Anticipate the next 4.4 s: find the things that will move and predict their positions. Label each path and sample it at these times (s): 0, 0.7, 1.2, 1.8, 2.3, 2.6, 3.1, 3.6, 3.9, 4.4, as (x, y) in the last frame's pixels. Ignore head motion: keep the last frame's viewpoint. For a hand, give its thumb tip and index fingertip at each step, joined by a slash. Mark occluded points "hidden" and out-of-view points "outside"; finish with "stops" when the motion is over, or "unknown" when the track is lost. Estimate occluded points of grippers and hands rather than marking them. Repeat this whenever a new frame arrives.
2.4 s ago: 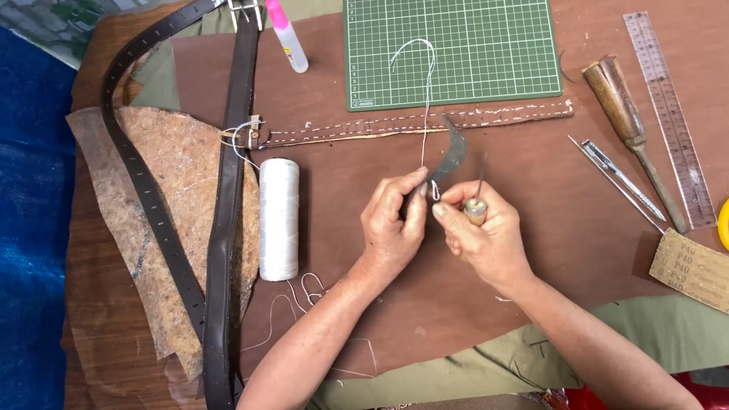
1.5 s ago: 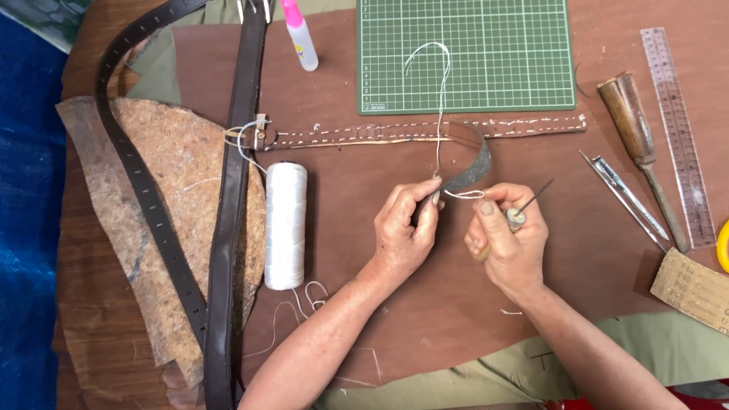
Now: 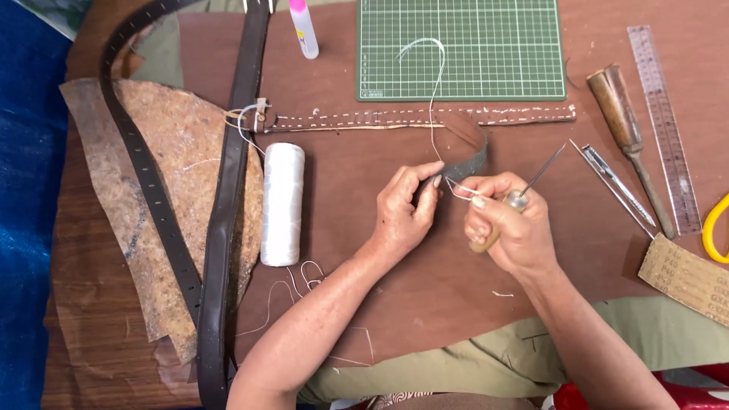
brown leather strap with grey backing: (437, 180) (438, 180) (441, 181) (437, 178) (443, 183) (441, 189) (400, 154) (417, 176) (439, 186) (447, 193)
wooden-handled stitching awl: (513, 204) (492, 205) (493, 206) (496, 206) (496, 202) (493, 219) (612, 211) (527, 217) (496, 220) (521, 193)
length of white thread: (434, 97) (436, 91) (434, 92) (433, 89) (437, 94) (439, 151) (494, 182) (575, 176) stops
left hand: (435, 180)/(441, 166) (434, 181)/(440, 166) (435, 179)/(443, 166) (436, 179)/(440, 165) (437, 183)/(448, 170) (433, 184)/(444, 169) (394, 158)/(398, 145) (408, 171)/(416, 158) (428, 185)/(438, 178) (457, 211)/(448, 173)
right hand: (473, 203)/(478, 198) (458, 209)/(461, 200) (455, 203)/(458, 194) (459, 211)/(460, 201) (462, 201)/(458, 190) (454, 221)/(454, 216) (588, 215)/(587, 204) outside/(714, 190) (495, 183)/(468, 202) (483, 183)/(498, 181)

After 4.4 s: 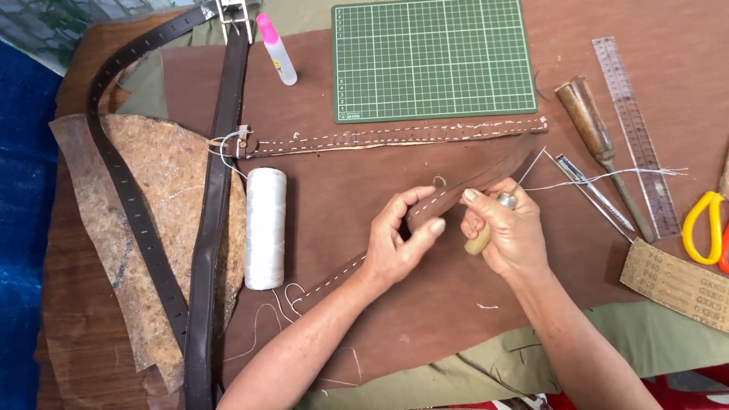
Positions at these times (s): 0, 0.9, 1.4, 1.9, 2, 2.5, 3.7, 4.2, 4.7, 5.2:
brown leather strap with grey backing: (431, 207) (408, 196) (421, 206) (419, 209) (419, 205) (417, 200) (427, 206) (431, 201) (435, 203) (440, 210)
wooden-handled stitching awl: (502, 204) (466, 223) (461, 222) (462, 226) (462, 225) (482, 251) (475, 245) (472, 251) (476, 255) (474, 257)
left hand: (441, 225)/(430, 188) (407, 197)/(404, 173) (416, 206)/(420, 188) (421, 209)/(417, 184) (417, 207)/(410, 180) (408, 200)/(404, 174) (429, 216)/(422, 200) (425, 213)/(420, 198) (428, 212)/(425, 201) (426, 210)/(430, 211)
right hand: (465, 196)/(479, 194) (457, 223)/(443, 216) (449, 222)/(435, 215) (451, 225)/(438, 222) (455, 224)/(440, 218) (465, 230)/(447, 225) (460, 224)/(436, 188) (455, 228)/(432, 190) (457, 232)/(436, 191) (453, 232)/(438, 204)

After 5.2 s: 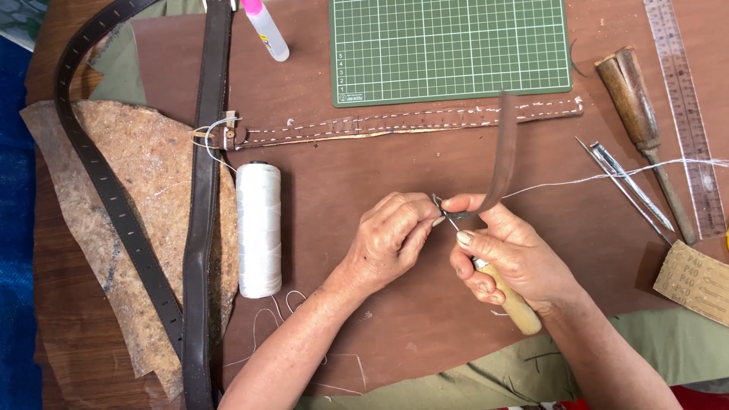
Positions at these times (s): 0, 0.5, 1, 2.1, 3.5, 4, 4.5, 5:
brown leather strap with grey backing: (449, 214) (451, 219) (451, 221) (484, 244) (472, 253) (475, 255) (472, 249) (477, 243)
wooden-handled stitching awl: (486, 269) (468, 270) (464, 256) (493, 285) hidden hidden hidden hidden
left hand: (433, 215)/(437, 217) (431, 212)/(431, 205) (432, 224)/(437, 230) (467, 275)/(477, 270) (463, 259)/(457, 274) (463, 260)/(462, 268) (474, 273)/(471, 267) (475, 261)/(469, 269)
right hand: (463, 239)/(446, 205) (446, 226)/(442, 202) (445, 230)/(450, 202) (498, 243)/(495, 287) (483, 256)/(490, 297) (488, 258)/(487, 306) (502, 250)/(490, 292) (500, 252)/(487, 292)

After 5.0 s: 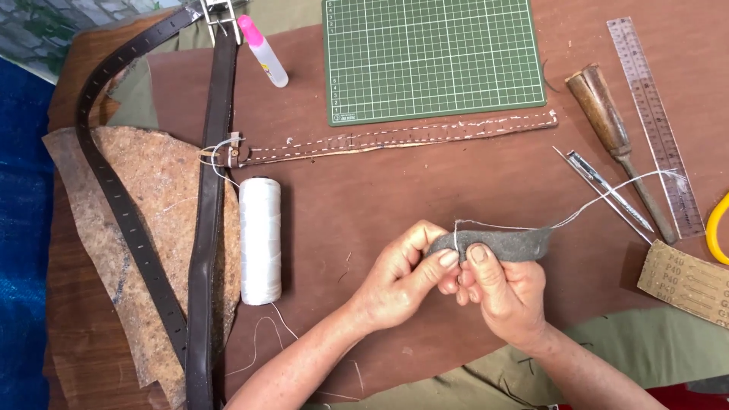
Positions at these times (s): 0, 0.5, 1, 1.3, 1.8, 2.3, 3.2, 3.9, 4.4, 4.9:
brown leather strap with grey backing: (456, 241) (458, 250) (459, 252) (452, 250) (447, 248) (458, 253) (466, 252) (466, 249) (465, 233) (413, 218)
left hand: (451, 255)/(448, 264) (457, 262)/(455, 264) (458, 265)/(454, 265) (462, 269)/(468, 271) (461, 264)/(465, 267) (466, 263)/(470, 272) (469, 260)/(477, 274) (449, 245)/(459, 264) (460, 238)/(464, 237) (424, 225)/(416, 212)
right hand: (477, 250)/(469, 288) (477, 256)/(465, 298) (473, 263)/(470, 301) (470, 253)/(452, 296) (466, 231)/(461, 272) (485, 242)/(471, 270) (486, 246)/(470, 269) (479, 245)/(469, 264) (483, 231)/(467, 263) (435, 255)/(440, 233)

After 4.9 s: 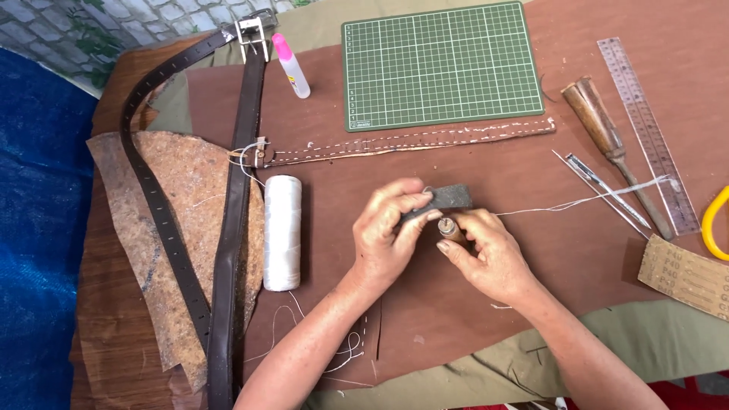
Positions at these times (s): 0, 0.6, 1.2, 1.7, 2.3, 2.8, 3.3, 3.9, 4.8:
brown leather strap with grey backing: (424, 204) (405, 189) (409, 189) (443, 206) (423, 187) (426, 165) (424, 161) (424, 174) (419, 236)
length of white thread: (560, 207) (560, 207) (560, 207) (560, 207) (560, 207) (560, 207) (560, 207) (560, 207) (464, 213)
left hand: (433, 210)/(427, 198) (412, 194)/(405, 191) (409, 195)/(413, 199) (442, 222)/(446, 220) (435, 189)/(434, 200) (425, 167)/(435, 181) (423, 164)/(430, 180) (432, 180)/(426, 153) (432, 251)/(434, 223)
right hand: (443, 246)/(448, 226) (455, 237)/(468, 218) (443, 245)/(460, 229) (467, 198)/(464, 226) (431, 177)/(427, 209) (434, 153)/(434, 190) (435, 150)/(429, 183) (452, 152)/(443, 195) (467, 204)/(440, 187)

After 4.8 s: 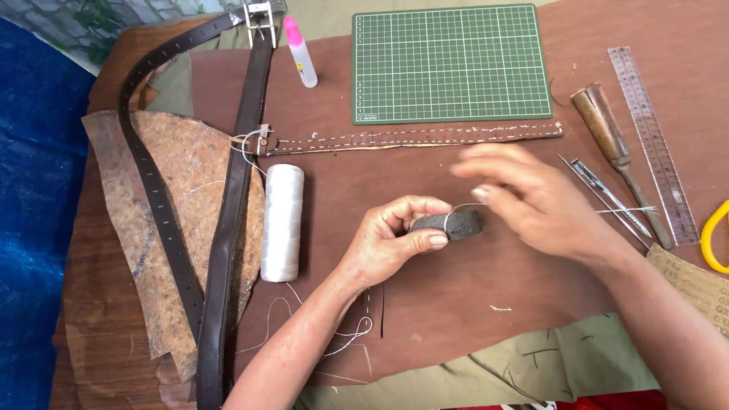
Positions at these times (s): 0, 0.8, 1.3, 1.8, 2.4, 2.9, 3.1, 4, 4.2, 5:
brown leather strap with grey backing: (431, 224) (422, 217) (413, 215) (408, 215) (409, 214) (402, 211) (404, 212) (411, 214) (404, 202) (400, 200)
wooden-handled stitching awl: hidden (429, 240) (428, 238) (426, 236) (425, 235) (422, 232) (423, 232) (419, 232) (416, 227) (430, 251)
length of white thread: (476, 204) (457, 213) (452, 214) (442, 217) (440, 205) (447, 207) (440, 208) (431, 139) stops
left hand: (443, 240)/(446, 212) (433, 224)/(442, 206) (433, 219)/(439, 207) (432, 217)/(436, 207) (428, 219)/(433, 212) (426, 212)/(431, 205) (429, 213)/(433, 204) (411, 194)/(415, 199) (402, 184)/(406, 189) (393, 181)/(388, 173)
right hand: (483, 193)/(456, 175) (467, 214)/(458, 218) (463, 219)/(451, 219) (472, 206)/(444, 209) (443, 185)/(438, 196) (460, 213)/(456, 212) (454, 216)/(457, 223) (432, 105)/(426, 91) (450, 220)/(450, 218) (429, 263)/(417, 253)

